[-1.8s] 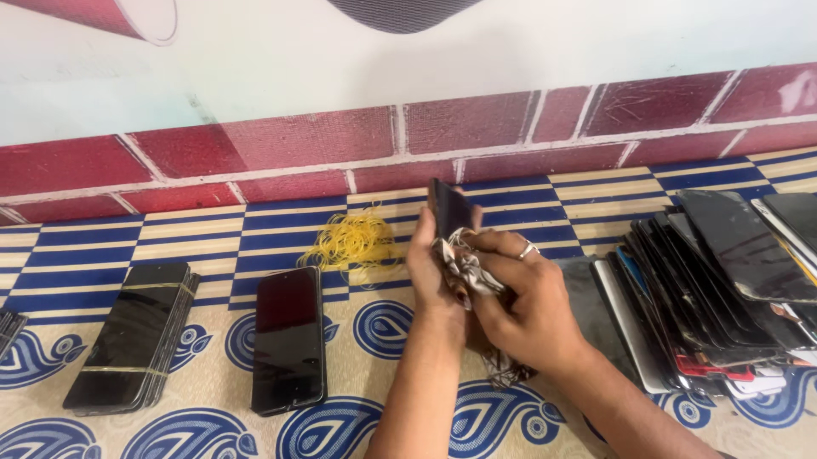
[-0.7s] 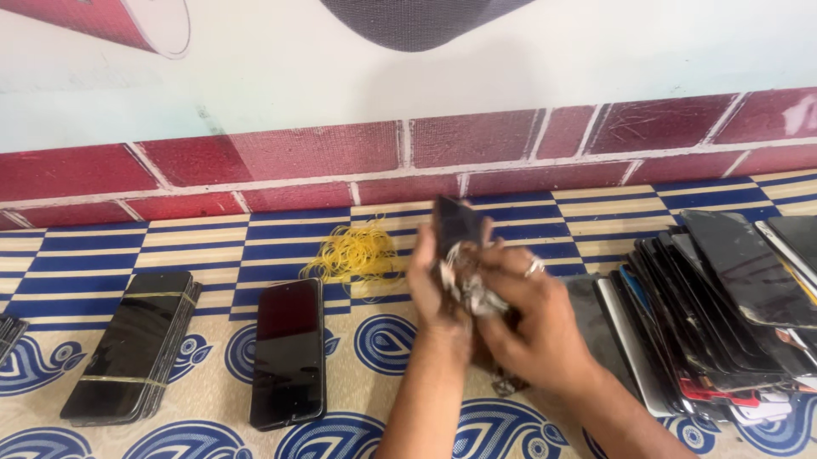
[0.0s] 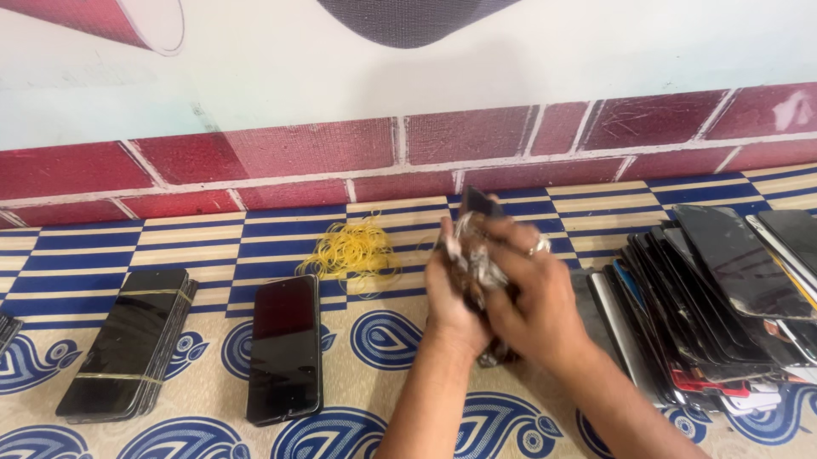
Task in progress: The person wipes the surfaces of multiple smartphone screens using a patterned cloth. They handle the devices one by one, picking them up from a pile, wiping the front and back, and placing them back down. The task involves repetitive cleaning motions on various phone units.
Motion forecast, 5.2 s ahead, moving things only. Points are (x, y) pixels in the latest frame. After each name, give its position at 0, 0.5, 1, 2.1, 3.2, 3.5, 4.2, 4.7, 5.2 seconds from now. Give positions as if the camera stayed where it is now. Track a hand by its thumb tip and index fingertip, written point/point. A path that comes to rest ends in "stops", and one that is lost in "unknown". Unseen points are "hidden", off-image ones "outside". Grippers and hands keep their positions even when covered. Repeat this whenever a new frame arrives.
brown and white patterned cloth: (477, 265) (472, 277) (469, 281) (545, 299) (539, 239) (587, 256) (560, 270) (538, 301) (432, 336)
black phone screen with orange flex cable: (480, 236) (462, 231) (472, 230) (473, 227) (515, 262) (476, 240) (520, 266) (488, 263) (363, 290)
left hand: (442, 223)/(488, 210) (421, 217)/(465, 192) (427, 219)/(477, 199) (420, 201)/(449, 167) (496, 216)/(518, 191) (471, 211)/(460, 183) (510, 240)/(497, 230) (478, 240)/(460, 216) (347, 269)/(333, 234)
right hand: (496, 279)/(473, 242) (495, 290)/(466, 258) (493, 294)/(463, 256) (537, 257)/(511, 267) (546, 246)/(539, 198) (601, 218)/(593, 212) (554, 238)/(544, 218) (528, 248)/(513, 246) (402, 275)/(394, 284)

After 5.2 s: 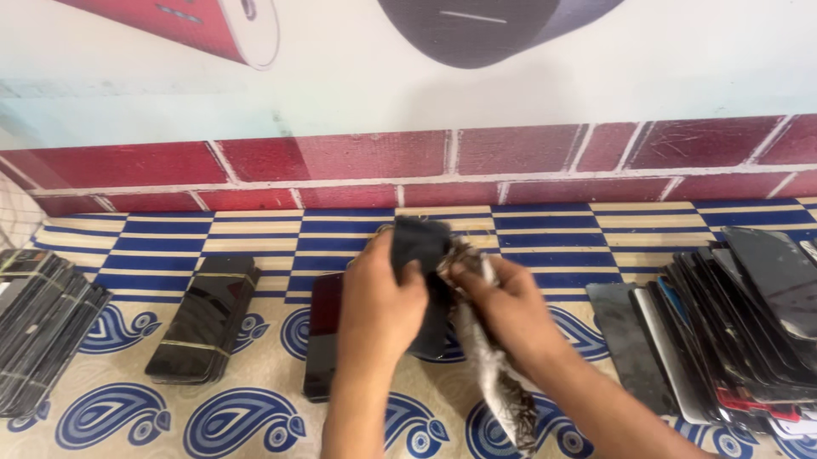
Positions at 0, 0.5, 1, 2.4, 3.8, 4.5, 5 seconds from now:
brown and white patterned cloth: (485, 331) (423, 351) (435, 330) (591, 272) (607, 242) (571, 260) (565, 262)
black phone screen with orange flex cable: (424, 283) (340, 323) (347, 310) (346, 329) stops
left hand: (412, 263)/(400, 230) (324, 296)/(302, 277) (373, 305)/(289, 279) (564, 236)/(554, 223) (747, 253)/(738, 236) (710, 283)/(699, 270) (690, 269)/(679, 251)
right hand: (460, 272)/(450, 280) (394, 293)/(400, 293) (414, 269)/(414, 267) (583, 222)/(576, 210) (655, 237)/(639, 220) (566, 267)/(589, 243) (563, 271)/(581, 254)

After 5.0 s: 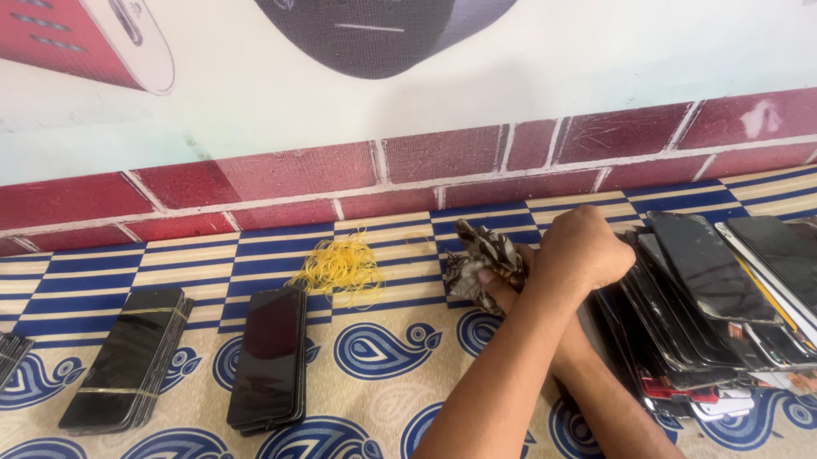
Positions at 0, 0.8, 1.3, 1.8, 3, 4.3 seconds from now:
brown and white patterned cloth: (483, 265) (499, 269) (664, 218) (560, 238) (473, 249) (458, 293)
black phone screen: hidden (533, 230) (547, 293) (474, 243) (465, 280) (446, 252)
black phone screen with chipped corner: hidden (533, 238) (549, 300) (505, 283) stops
left hand: (600, 259)/(592, 243) (497, 184)/(500, 182) (525, 244)/(516, 232) (456, 221)/(450, 211) (434, 229)/(468, 215) (414, 233)/(454, 217)
right hand: (478, 275)/(500, 255) (525, 272)/(521, 253) (662, 231)/(688, 204) (564, 240)/(574, 220) (488, 280)/(485, 237) (470, 325)/(462, 289)

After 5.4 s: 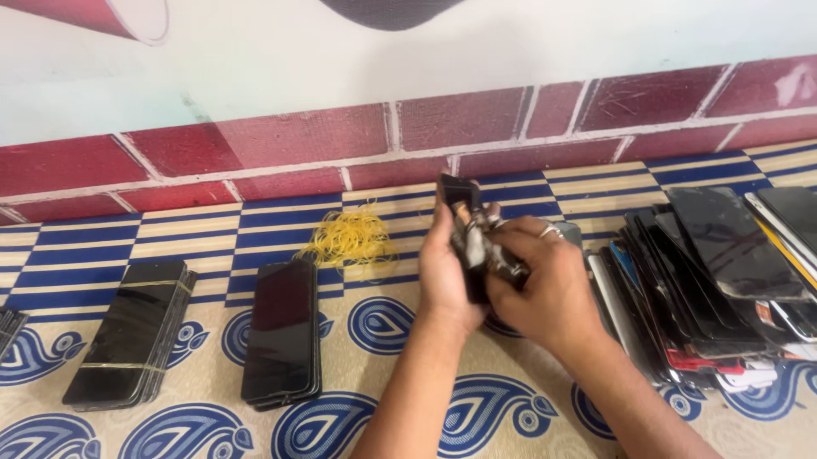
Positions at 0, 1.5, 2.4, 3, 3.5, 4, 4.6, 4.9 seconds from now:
brown and white patterned cloth: (488, 249) (497, 218) (543, 227) (481, 249) (506, 222) (499, 218) (465, 268) (518, 210)
black phone screen: (465, 236) (479, 239) (443, 220) (464, 224) (487, 241) (486, 240) (458, 220) (502, 253)
left hand: (437, 202)/(472, 186) (454, 206)/(466, 164) (419, 188)/(416, 152) (438, 197)/(443, 160) (465, 197)/(473, 151) (456, 196)/(494, 172) (428, 200)/(444, 168) (489, 208)/(504, 170)
right hand: (502, 277)/(491, 242) (505, 244)/(504, 207) (543, 230)/(555, 201) (497, 278)/(479, 225) (519, 252)/(511, 211) (513, 242)/(507, 207) (486, 289)/(461, 249) (531, 232)/(525, 188)

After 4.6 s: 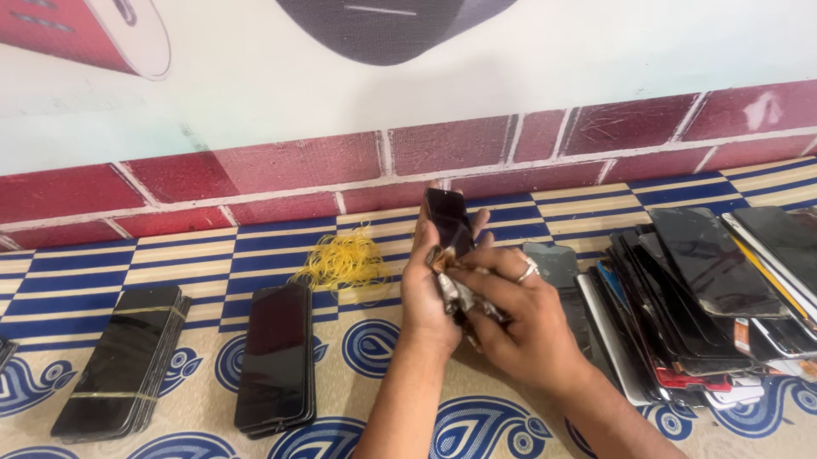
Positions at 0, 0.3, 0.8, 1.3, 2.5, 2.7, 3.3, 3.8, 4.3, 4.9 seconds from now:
brown and white patterned cloth: (460, 291) (510, 233) (494, 251) (498, 235) (538, 261) (544, 252) (458, 283) (368, 315) (353, 315) (458, 246)
black phone screen: (452, 242) (495, 275) (485, 276) (493, 283) (499, 269) (493, 279) (402, 279) (272, 345) (288, 338) (270, 356)
left hand: (422, 224)/(437, 192) (481, 232)/(495, 193) (464, 227)/(486, 192) (480, 234)/(507, 199) (493, 242)/(478, 216) (486, 244)/(466, 221) (401, 257)/(355, 205) (260, 319)/(221, 272) (303, 329)/(231, 291) (421, 264)/(395, 236)
right hand: (481, 311)/(455, 272) (524, 254)/(516, 211) (512, 267)/(501, 221) (518, 259)/(506, 215) (534, 255)/(530, 238) (539, 244)/(539, 229) (460, 271)/(450, 258) (360, 303)/(356, 298) (344, 306)/(350, 297) (461, 235)/(462, 225)

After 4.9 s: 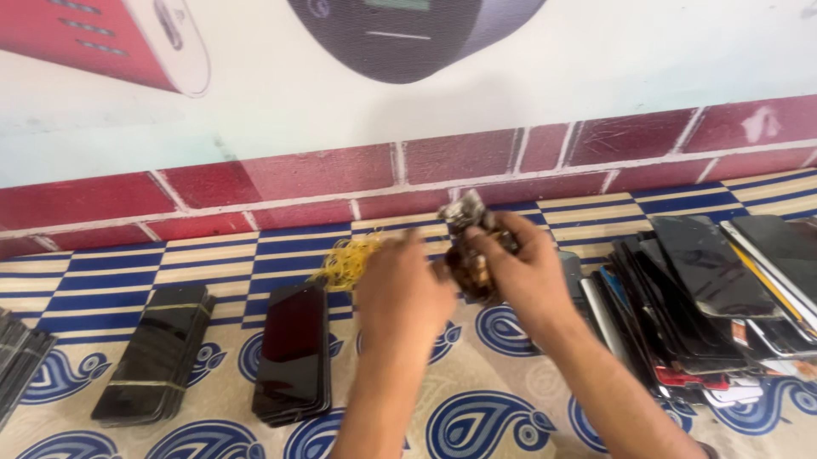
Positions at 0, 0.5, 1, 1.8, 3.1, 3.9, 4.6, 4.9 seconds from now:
brown and white patterned cloth: (472, 249) (605, 216) (599, 221) (492, 262) (481, 277) (501, 242) (495, 235) (479, 248)
black phone screen with chipped corner: (572, 280) (578, 300) (531, 277) (477, 237) (464, 231) (490, 266) (486, 263) (477, 254)
left hand: (437, 265)/(413, 239) (556, 298)/(530, 267) (514, 263)/(511, 259) (469, 224)/(468, 198) (442, 219)/(487, 204) (473, 231)/(495, 212) (461, 220)/(493, 206) (459, 222)/(488, 208)
right hand: (475, 238)/(476, 230) (608, 198)/(609, 188) (605, 201)/(604, 191) (489, 268)/(490, 250) (492, 297)/(481, 267) (510, 256)/(503, 228) (507, 252)/(502, 223) (492, 261)/(483, 227)

